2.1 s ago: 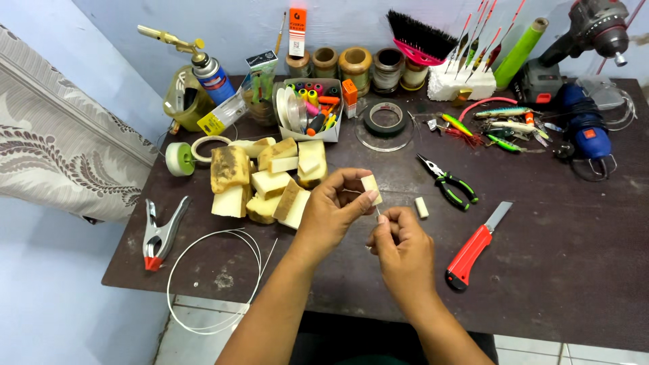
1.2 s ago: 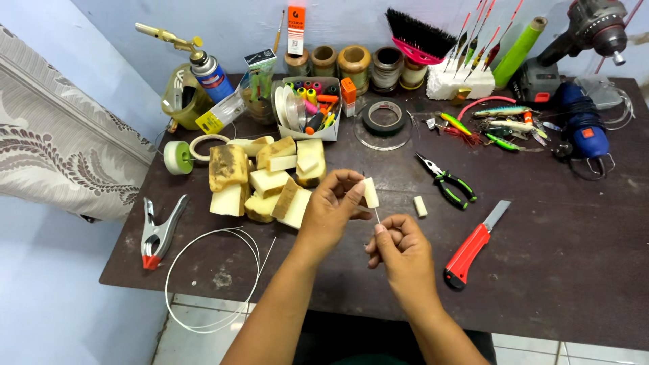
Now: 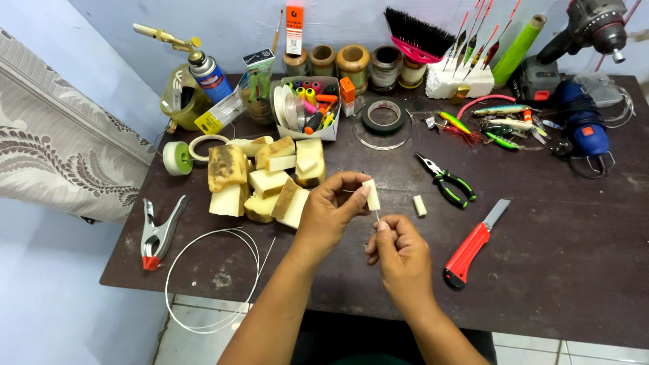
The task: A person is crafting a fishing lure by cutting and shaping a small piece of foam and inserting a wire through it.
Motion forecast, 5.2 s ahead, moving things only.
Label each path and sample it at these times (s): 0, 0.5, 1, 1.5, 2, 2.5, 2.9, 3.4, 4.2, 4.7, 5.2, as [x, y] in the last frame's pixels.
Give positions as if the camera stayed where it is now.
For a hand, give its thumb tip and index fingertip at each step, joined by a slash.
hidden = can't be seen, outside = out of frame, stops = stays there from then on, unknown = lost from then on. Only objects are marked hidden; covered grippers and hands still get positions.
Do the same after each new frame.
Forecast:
right hand: [380, 224]/[373, 233] [373, 229]/[376, 238] [372, 229]/[371, 239] [368, 230]/[374, 229] [377, 224]/[377, 231] [374, 228]/[375, 234] [376, 226]/[373, 231] stops

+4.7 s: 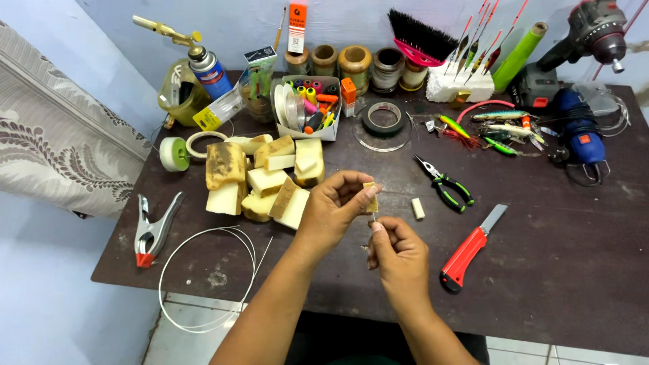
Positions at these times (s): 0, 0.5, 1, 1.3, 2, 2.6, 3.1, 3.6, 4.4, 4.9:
small cream foam block: [371, 198] [376, 195] [365, 193] [359, 193] [344, 197] [348, 195] [370, 195] [373, 197] [376, 196] [371, 196]
short thin white wire: [374, 219] [378, 218] [368, 217] [364, 217] [352, 218] [355, 217] [372, 218] [375, 218] [381, 226] [374, 219]
left hand: [374, 192]/[371, 183] [368, 190]/[375, 179] [356, 185]/[363, 176] [352, 185]/[359, 178] [345, 195]/[345, 181] [339, 185]/[349, 177] [364, 192]/[367, 179] [374, 196]/[372, 182] [362, 189]/[370, 177] [363, 189]/[371, 180]
right hand: [375, 226]/[370, 230] [379, 226]/[373, 229] [366, 225]/[365, 225] [361, 225]/[363, 225] [350, 227]/[353, 229] [353, 225]/[354, 230] [370, 226]/[370, 232] [374, 226]/[374, 232] [381, 222]/[376, 227] [375, 227]/[376, 234]

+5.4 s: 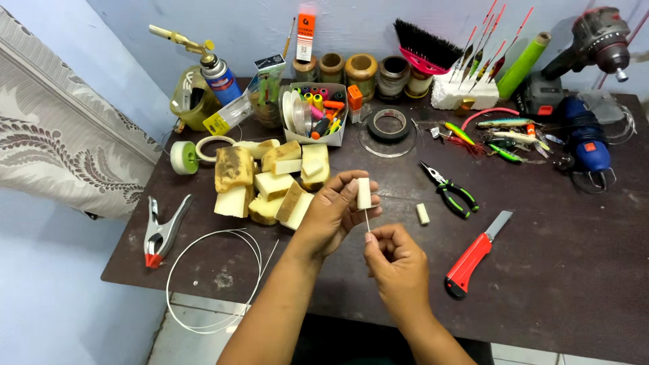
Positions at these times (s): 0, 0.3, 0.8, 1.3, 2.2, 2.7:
right hand: [368, 237]/[368, 243] [367, 234]/[365, 242] [365, 231]/[365, 238] [366, 227]/[366, 235] [372, 228]/[370, 228] [375, 224]/[371, 227]

